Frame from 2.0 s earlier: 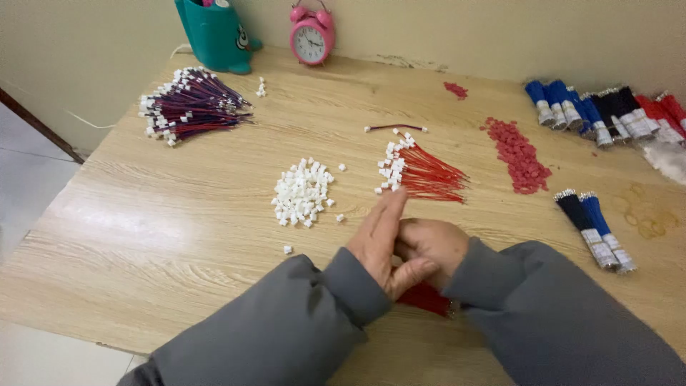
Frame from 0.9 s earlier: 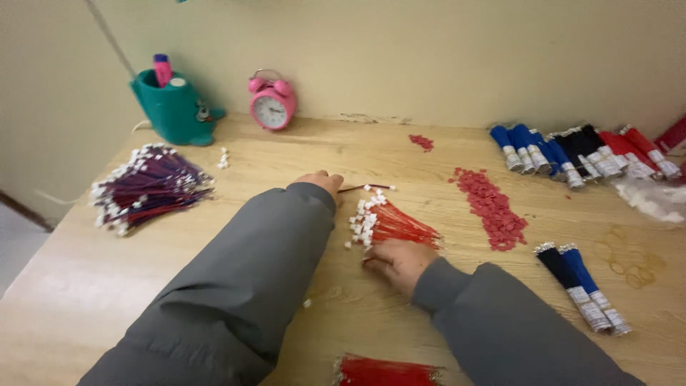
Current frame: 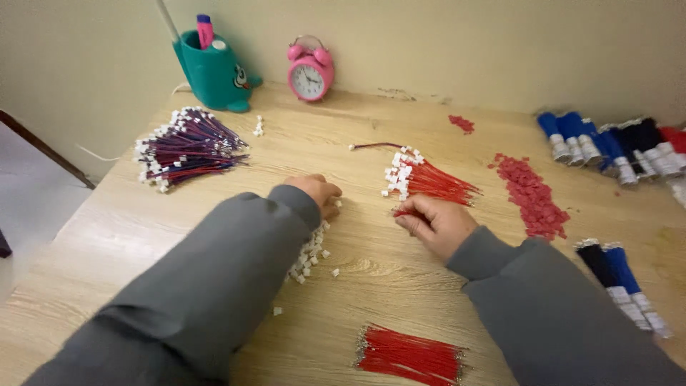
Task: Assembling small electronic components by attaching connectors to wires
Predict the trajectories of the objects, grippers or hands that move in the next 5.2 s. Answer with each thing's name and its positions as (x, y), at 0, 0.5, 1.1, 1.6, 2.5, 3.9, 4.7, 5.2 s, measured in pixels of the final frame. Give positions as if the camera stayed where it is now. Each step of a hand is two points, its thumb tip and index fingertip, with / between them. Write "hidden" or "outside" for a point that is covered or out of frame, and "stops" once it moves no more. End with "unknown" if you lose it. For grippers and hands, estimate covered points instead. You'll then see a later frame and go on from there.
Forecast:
small bunch of red wires: (403, 213) (426, 230) (425, 242) (425, 236) (425, 240) (447, 214) (427, 229) (412, 244)
small white connector: hidden hidden (399, 244) (397, 239) (391, 240) (378, 234) stops
left hand: (335, 209)/(338, 195) (340, 192)/(340, 188) (395, 244)/(395, 235) (393, 240)/(393, 233) (392, 244)/(388, 220) (355, 251)/(362, 230) (339, 265)/(334, 260) (390, 249)/(391, 235)
right hand: (399, 221)/(398, 218) (415, 237)/(413, 234) (405, 250)/(406, 242) (407, 240)/(405, 240) (409, 248)/(411, 243) (438, 217)/(434, 216) (422, 234)/(420, 228) (404, 249)/(404, 249)

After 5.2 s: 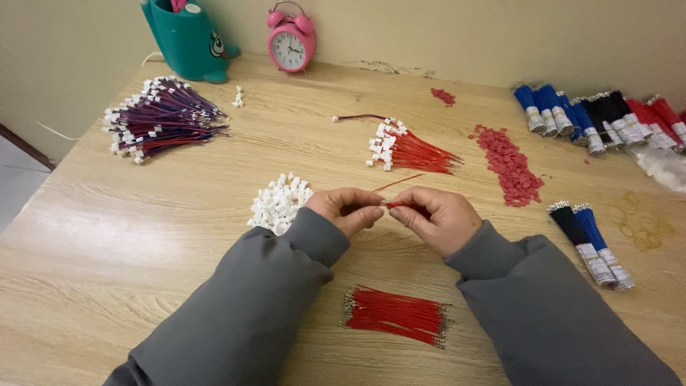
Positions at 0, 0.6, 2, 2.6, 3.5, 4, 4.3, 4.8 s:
small bunch of red wires: (402, 205) (412, 200) (404, 208) (459, 161) (417, 190) (410, 195) (410, 199) (415, 193)
single red wire: hidden hidden (396, 207) (421, 210) (392, 189) (408, 181) stops
small white connector: (383, 207) (380, 205) (382, 204) (386, 211) (372, 195) hidden hidden hidden
left hand: (380, 212)/(381, 199) (379, 202)/(380, 196) (380, 200)/(379, 202) (369, 193)/(364, 179) (272, 267)/(270, 262) (371, 192)/(373, 180) (385, 198)/(383, 193) (377, 196)/(380, 189)
right hand: (394, 210)/(393, 210) (393, 208)/(394, 202) (390, 212)/(393, 210) (450, 162)/(444, 157) (407, 195)/(409, 187) (400, 198)/(399, 204) (397, 203)/(396, 204) (395, 199)/(395, 197)

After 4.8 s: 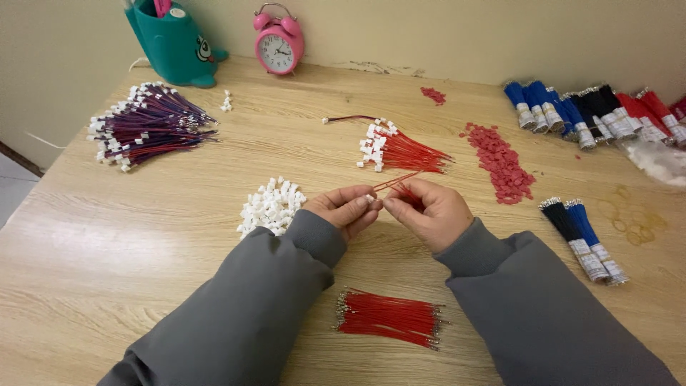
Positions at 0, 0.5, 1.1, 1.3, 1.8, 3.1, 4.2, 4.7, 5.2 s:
small bunch of red wires: (405, 194) (405, 199) (406, 199) (404, 199) (395, 202) (386, 204) (399, 199) (395, 201) (393, 204)
left hand: (368, 198)/(371, 191) (364, 196)/(370, 190) (365, 198)/(370, 192) (366, 199)/(371, 194) (369, 200)/(372, 195) (364, 215)/(363, 205) (364, 203)/(370, 193) stops
right hand: (385, 201)/(385, 199) (386, 207)/(386, 205) (389, 209)/(389, 206) (388, 207)/(390, 205) (383, 206)/(385, 204) (374, 210)/(377, 213) (383, 211)/(385, 206) stops

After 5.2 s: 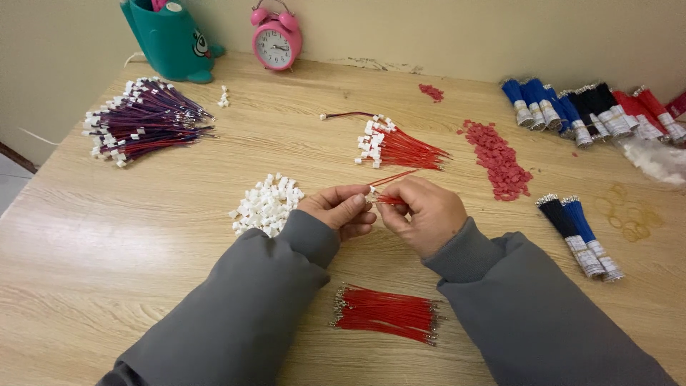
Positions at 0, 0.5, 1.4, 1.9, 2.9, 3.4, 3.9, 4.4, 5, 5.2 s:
small bunch of red wires: (391, 199) (395, 192) (391, 192) (402, 184) (398, 185) (408, 182) (406, 186) (405, 186) (395, 193) (402, 187)
left hand: (363, 198)/(367, 191) (353, 190)/(350, 168) (295, 237)/(291, 231) (384, 189)/(385, 183) (377, 186)/(380, 185) (367, 181)/(374, 183) (362, 178)/(367, 188) (367, 178)/(370, 189) (371, 183)/(373, 193) (351, 178)/(332, 157)
right hand: (382, 201)/(384, 202) (389, 188)/(391, 185) (385, 197)/(387, 192) (389, 189)/(388, 189) (386, 187)/(386, 184) (391, 189)/(393, 183) (391, 192)/(389, 189) (392, 194)/(390, 193) (382, 196)/(387, 201) (387, 190)/(390, 187)

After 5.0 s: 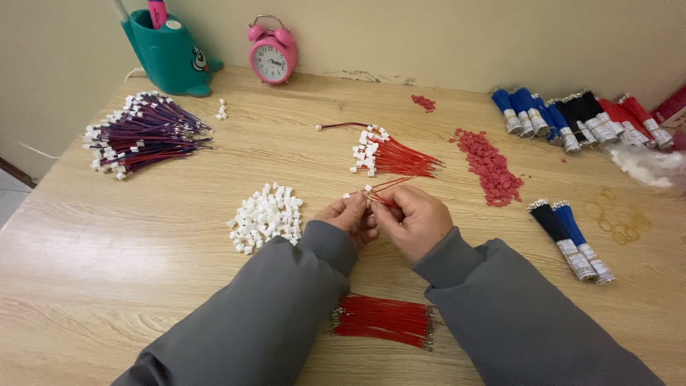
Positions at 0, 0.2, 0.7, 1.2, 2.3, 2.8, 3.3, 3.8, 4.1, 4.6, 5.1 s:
small bunch of red wires: (387, 202) (395, 195) (394, 190) (371, 191) (380, 190) (380, 187) (382, 184) (385, 185) (382, 185) (380, 190) (371, 196)
pile of white connectors: (266, 216) (266, 216) (266, 216) (295, 196) (282, 190) stops
small white connector: (366, 195) (368, 198) (361, 215) hidden hidden hidden hidden hidden hidden hidden hidden
left hand: (365, 192)/(367, 202) (344, 187)/(326, 168) (279, 287)/(224, 214) (324, 226)/(278, 166) (365, 198)/(362, 188) (360, 194)/(361, 190) (355, 194)/(356, 186) (346, 188)/(356, 183) (350, 190)/(359, 183) (349, 192)/(354, 188) (354, 193)/(356, 190)
right hand: (375, 205)/(379, 209) (380, 199)/(383, 196) (383, 192)/(381, 191) (363, 197)/(365, 196) (369, 199)/(372, 197) (367, 192)/(371, 195) (372, 188)/(375, 192) (370, 197)/(371, 193) (371, 201)/(370, 195) (369, 199)/(372, 197) (364, 201)/(366, 200)

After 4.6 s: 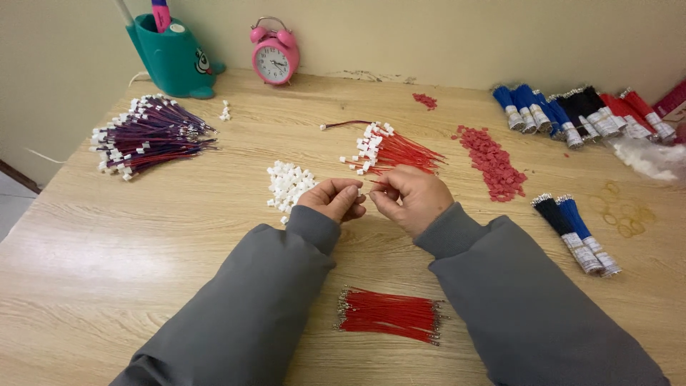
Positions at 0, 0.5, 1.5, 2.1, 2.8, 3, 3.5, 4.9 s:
left hand: (354, 188)/(358, 184) (359, 190)/(360, 186) (338, 194)/(339, 192) (348, 186)/(354, 182) (345, 185)/(352, 186) (347, 186)/(354, 186) (351, 188)/(355, 187) (330, 215)/(333, 198)
right hand: (374, 195)/(377, 192) (369, 197)/(371, 196) (371, 194)/(371, 197) (374, 187)/(372, 189) (371, 199)/(372, 194) (372, 197)/(373, 194) (368, 198)/(372, 200) (387, 177)/(389, 174)

